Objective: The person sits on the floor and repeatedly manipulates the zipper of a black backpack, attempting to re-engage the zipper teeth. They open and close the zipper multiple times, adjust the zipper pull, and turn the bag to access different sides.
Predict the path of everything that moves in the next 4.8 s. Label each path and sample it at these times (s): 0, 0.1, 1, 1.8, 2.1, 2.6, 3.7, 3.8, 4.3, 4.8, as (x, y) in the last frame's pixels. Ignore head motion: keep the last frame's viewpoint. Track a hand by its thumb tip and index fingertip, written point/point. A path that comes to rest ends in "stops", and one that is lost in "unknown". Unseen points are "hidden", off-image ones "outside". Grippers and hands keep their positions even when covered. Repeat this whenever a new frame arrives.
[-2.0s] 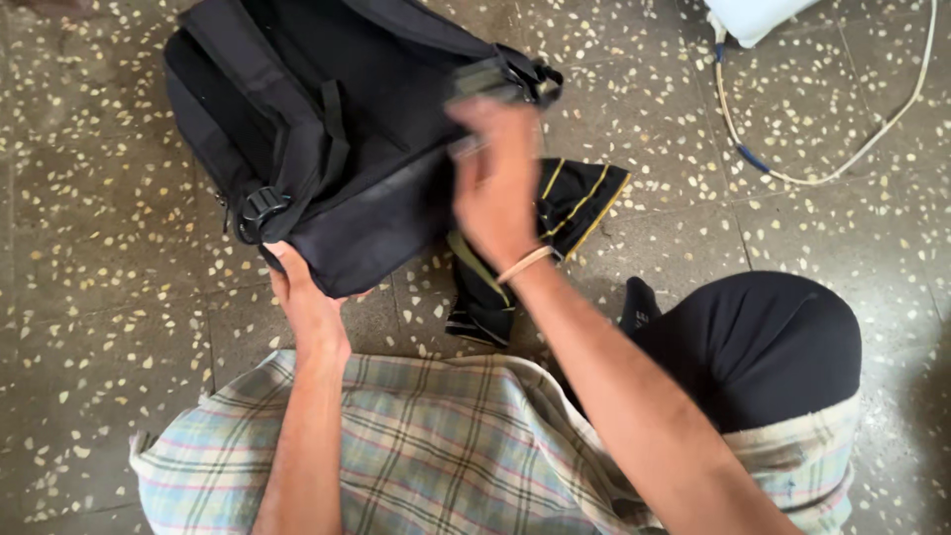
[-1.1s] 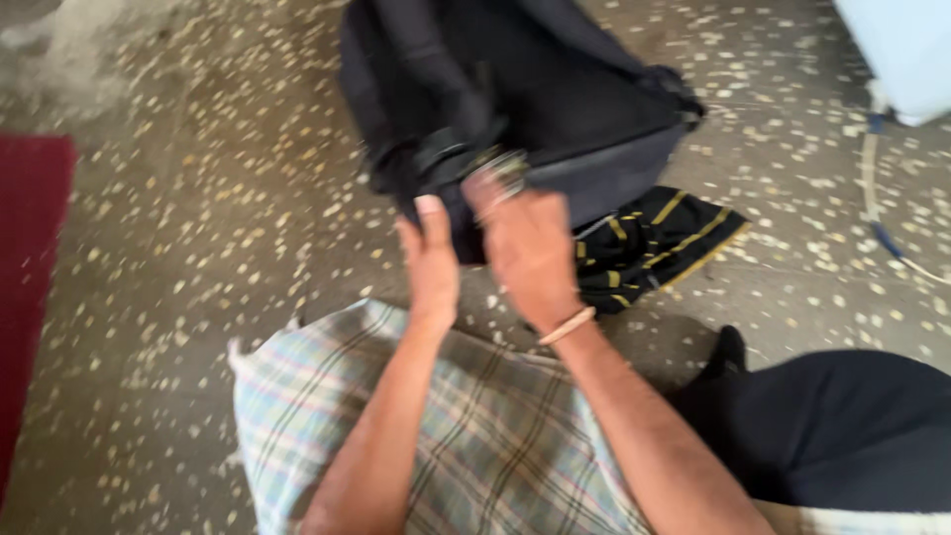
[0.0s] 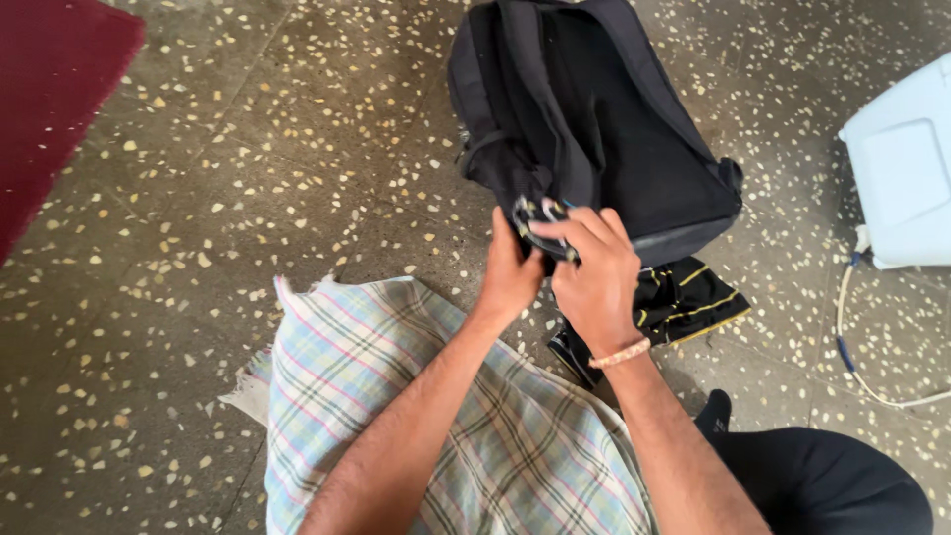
black backpack: (591, 131) (585, 131) (583, 148) (596, 164) (588, 158) (605, 173) stops
black cloth with yellow stripes: (544, 233) (542, 238) (611, 251) (607, 294) (618, 282) (588, 280) (601, 282) (601, 281) (600, 260) (600, 278)
left hand: (540, 241)/(514, 198) (536, 246)/(511, 205) (594, 248)/(568, 218) (581, 272)/(577, 245) (586, 249)/(577, 239) (578, 254)/(579, 236) (583, 256)/(584, 234) (582, 258)/(587, 232) (564, 233)/(582, 240) (581, 237)/(587, 226)
right hand: (561, 251)/(536, 213) (569, 261)/(543, 233) (627, 243)/(632, 211) (618, 267)/(627, 261) (637, 252)/(639, 236) (588, 252)/(585, 235) (615, 240)/(613, 233) (615, 239)/(614, 230) (576, 258)/(611, 234) (582, 261)/(593, 226)

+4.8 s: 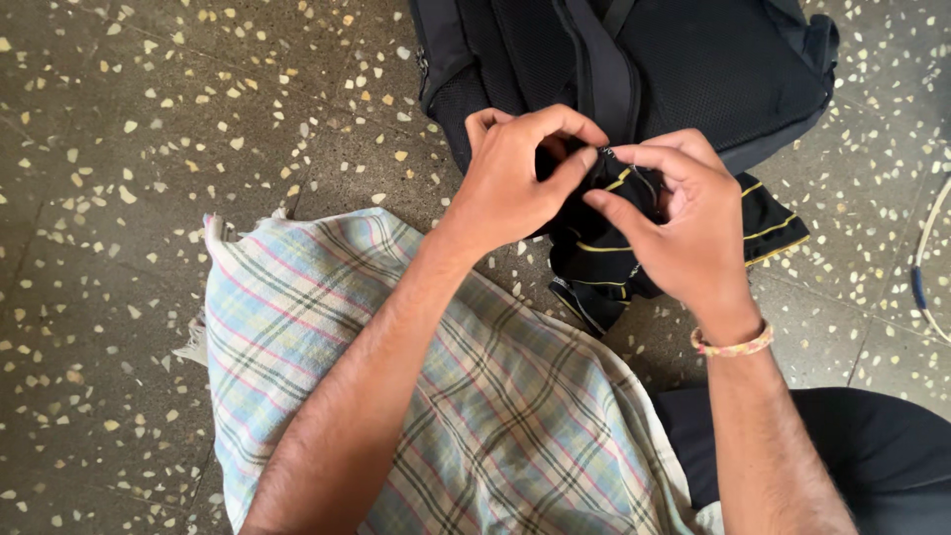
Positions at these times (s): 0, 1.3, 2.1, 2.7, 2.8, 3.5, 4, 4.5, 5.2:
black cloth with yellow stripes: (606, 220) (593, 224) (605, 225) (594, 203) (592, 208) (610, 196) (601, 209) (616, 199) (588, 211)
left hand: (587, 162)/(596, 147) (589, 182)/(603, 133) (583, 182)/(591, 144) (579, 151)/(578, 144) (578, 153)/(575, 147) (590, 139)/(582, 134) (600, 151)/(593, 139) (589, 137)/(579, 140) (583, 142)/(570, 143)
right hand: (586, 196)/(604, 149) (623, 190)/(608, 160) (612, 171)/(656, 136) (614, 173)/(629, 105) (612, 168)/(645, 93) (633, 141)/(667, 81) (621, 145)/(668, 103) (650, 130)/(708, 76) (612, 161)/(647, 95)

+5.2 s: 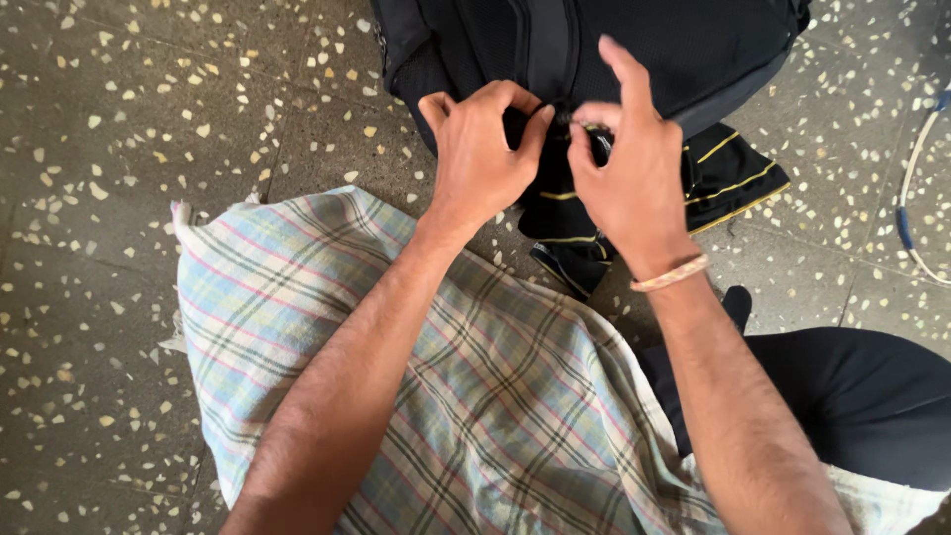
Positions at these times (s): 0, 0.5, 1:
left hand: (550, 110)/(537, 113) (560, 112)/(548, 111) (568, 118)/(557, 111)
right hand: (582, 129)/(610, 56) (589, 107)/(611, 48) (588, 112)/(647, 62)

